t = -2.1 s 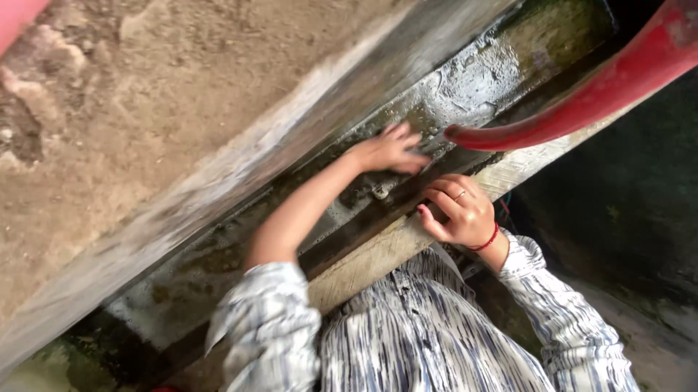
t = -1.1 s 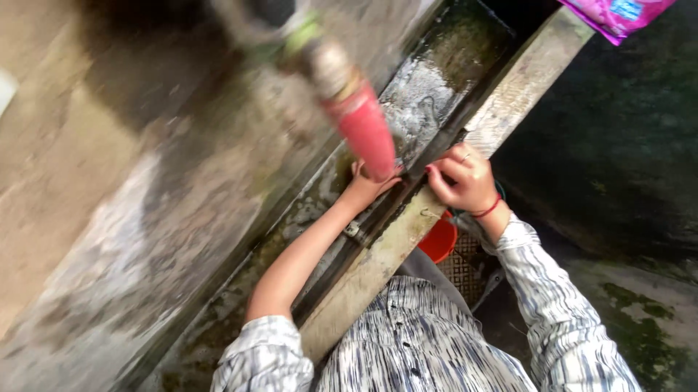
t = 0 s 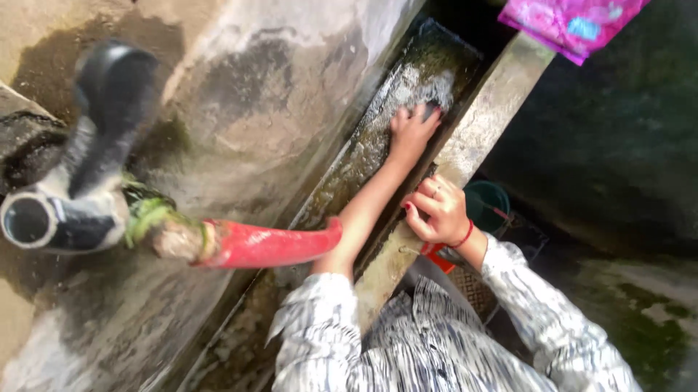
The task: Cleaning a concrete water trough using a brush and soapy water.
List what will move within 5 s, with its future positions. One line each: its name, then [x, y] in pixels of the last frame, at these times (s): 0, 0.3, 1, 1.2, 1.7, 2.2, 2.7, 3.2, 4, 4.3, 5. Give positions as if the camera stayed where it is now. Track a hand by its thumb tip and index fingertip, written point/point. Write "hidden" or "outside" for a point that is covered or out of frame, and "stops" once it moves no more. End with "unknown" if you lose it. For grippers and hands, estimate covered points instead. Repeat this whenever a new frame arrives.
small scrub brush: [426, 113] [351, 183] hidden hidden hidden hidden [363, 203] [340, 204] outside outside outside
left hand: [436, 127]/[437, 114] [363, 193]/[364, 180] [380, 131]/[383, 121] [389, 112]/[390, 102] [400, 114]/[401, 102] [377, 190]/[389, 180] [346, 202]/[353, 178] [348, 203]/[335, 194] [273, 366]/[238, 350] outside outside
right hand: [412, 206]/[408, 205] [410, 199]/[410, 199] [409, 199]/[411, 200] [410, 201]/[409, 201] [415, 196]/[415, 195] [408, 196]/[409, 194] [416, 187]/[416, 191] [385, 201]/[386, 198] [274, 356]/[257, 339] outside/[228, 381] outside

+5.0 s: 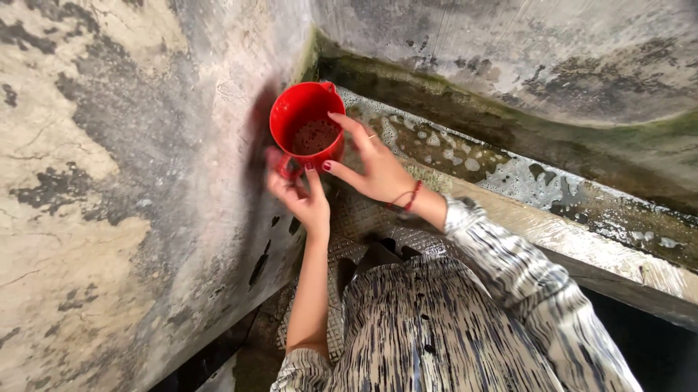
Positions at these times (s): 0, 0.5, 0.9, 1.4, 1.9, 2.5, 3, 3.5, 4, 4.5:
red plastic jug with handle: [309, 124] [416, 109] [525, 118] [466, 140] [406, 122] [503, 134] [634, 235] outside outside outside
left hand: [315, 166]/[277, 164] [432, 180]/[398, 148] [491, 211]/[495, 195] [366, 129]/[361, 124] [345, 135]/[340, 113] [436, 177]/[434, 154] [532, 241]/[546, 222] [602, 290]/[635, 282] [628, 293]/[663, 290] [602, 283]/[643, 289]
right hand: [330, 171]/[336, 116] [396, 161]/[438, 111] [552, 154]/[556, 145] [460, 155]/[447, 147] [414, 140]/[399, 135] [507, 183]/[477, 169] [626, 282]/[608, 256] outside [694, 317]/outside outside

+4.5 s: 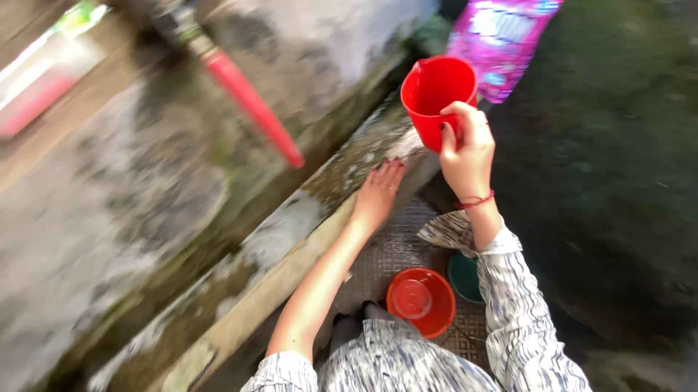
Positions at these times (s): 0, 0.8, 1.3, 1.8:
red plastic jug with handle: [440, 100] [305, 183] stops
right hand: [445, 126]/[445, 113] [317, 199]/[324, 184] [312, 198]/[322, 182] [309, 196]/[316, 177]

